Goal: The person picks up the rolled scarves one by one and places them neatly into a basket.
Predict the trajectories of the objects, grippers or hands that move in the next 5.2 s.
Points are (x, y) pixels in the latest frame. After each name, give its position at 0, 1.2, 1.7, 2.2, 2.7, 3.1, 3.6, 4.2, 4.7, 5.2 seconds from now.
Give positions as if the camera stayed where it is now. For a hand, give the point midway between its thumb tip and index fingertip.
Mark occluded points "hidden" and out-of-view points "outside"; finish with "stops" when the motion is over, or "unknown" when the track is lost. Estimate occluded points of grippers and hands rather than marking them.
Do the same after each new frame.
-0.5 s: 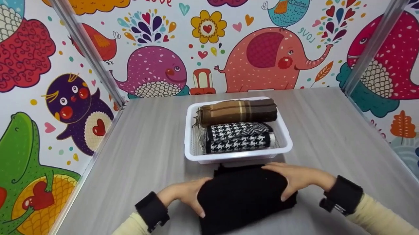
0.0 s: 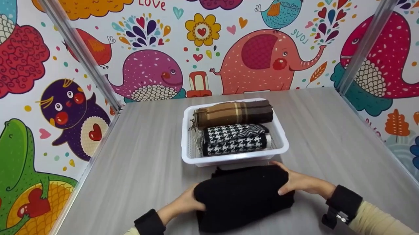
black rolled scarf: (244, 197) (242, 139) (238, 129) (238, 129) (239, 134) (234, 131) (234, 129) (234, 130) (236, 125) (236, 121)
left hand: (207, 198) (197, 137) (199, 127) (210, 118) (223, 139) (218, 137) (217, 131) (211, 129) (208, 118) (207, 112)
right hand: (275, 179) (281, 127) (271, 115) (261, 123) (250, 136) (244, 135) (247, 132) (255, 132) (255, 118) (256, 107)

